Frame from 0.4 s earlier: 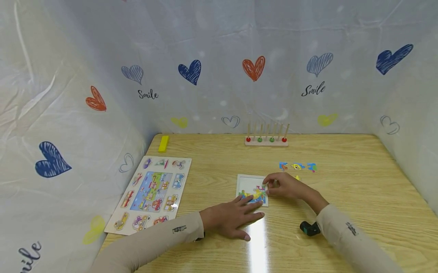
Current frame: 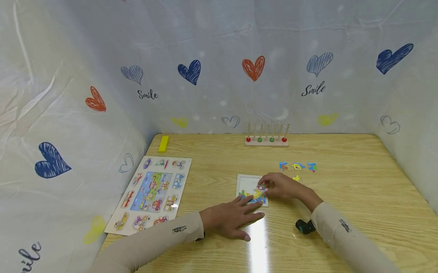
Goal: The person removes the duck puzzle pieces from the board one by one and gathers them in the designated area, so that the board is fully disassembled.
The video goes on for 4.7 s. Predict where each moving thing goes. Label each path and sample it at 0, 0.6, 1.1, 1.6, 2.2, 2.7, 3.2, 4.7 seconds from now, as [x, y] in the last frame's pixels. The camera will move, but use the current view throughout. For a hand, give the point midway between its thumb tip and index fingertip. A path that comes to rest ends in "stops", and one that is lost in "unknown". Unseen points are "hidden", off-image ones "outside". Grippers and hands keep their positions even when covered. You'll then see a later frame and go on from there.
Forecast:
pink and yellow puzzle piece: [260, 190] [260, 190] [260, 189] [260, 189] [261, 187] [260, 186] [265, 183] [285, 178]
right hand: [260, 191] [258, 192] [259, 192] [260, 192] [258, 191] [257, 188] [262, 184] [282, 178]

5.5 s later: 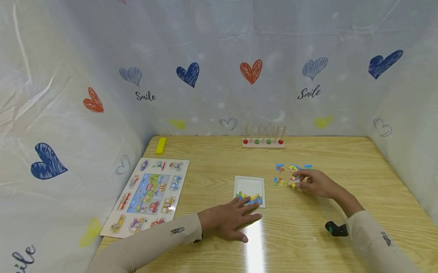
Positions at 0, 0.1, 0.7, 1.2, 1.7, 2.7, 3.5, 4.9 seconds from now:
pink and yellow puzzle piece: [294, 182] [296, 181] [306, 183] [309, 184] [311, 185] [311, 185] hidden hidden
right hand: [294, 181] [296, 181] [306, 184] [310, 184] [310, 186] [309, 185] [292, 183] [284, 184]

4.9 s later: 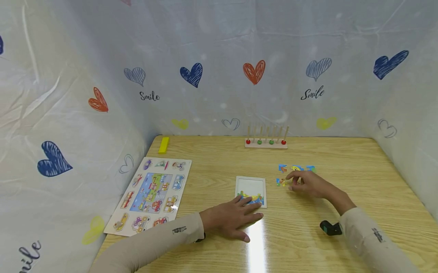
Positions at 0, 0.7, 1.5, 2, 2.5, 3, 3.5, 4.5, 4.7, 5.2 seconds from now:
blue and green corner puzzle piece: [241, 196] [241, 196] [241, 196] [241, 196] [241, 196] [240, 196] [242, 196] [243, 189] [245, 186] [252, 181]
right hand: [287, 184] [285, 185] [269, 185] [249, 188] [244, 192] [241, 196] [243, 196] [243, 192] [244, 189] [249, 181]

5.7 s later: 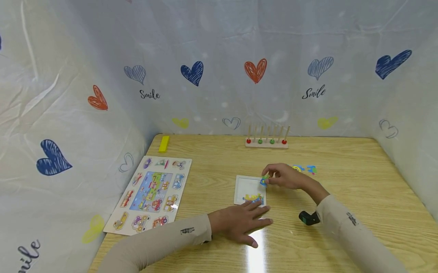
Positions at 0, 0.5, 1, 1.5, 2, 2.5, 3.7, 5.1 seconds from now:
blue and green corner puzzle piece: [264, 180] [278, 183] [283, 194] stops
right hand: [262, 179] [276, 182] [281, 191] [280, 195] [280, 194] [281, 195] [278, 195] [257, 192]

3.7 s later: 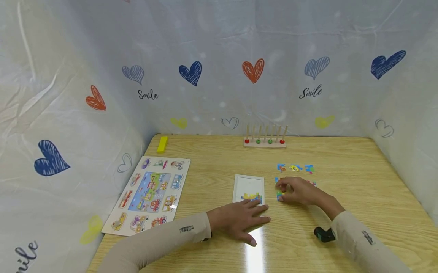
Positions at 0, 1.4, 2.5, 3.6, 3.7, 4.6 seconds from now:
left hand: [263, 232] [272, 240] stops
right hand: [276, 194] [256, 191] [248, 196] stops

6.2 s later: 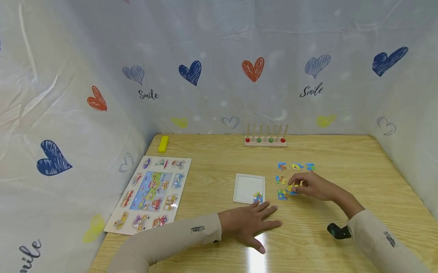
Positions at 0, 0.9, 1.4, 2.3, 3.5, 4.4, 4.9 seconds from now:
yellow and blue edge puzzle piece: [292, 190] [299, 196] [300, 198] [299, 198] [300, 202] [300, 202] hidden
right hand: [289, 189] [295, 198] [297, 198] [293, 196] [264, 193] [259, 195] [258, 196]

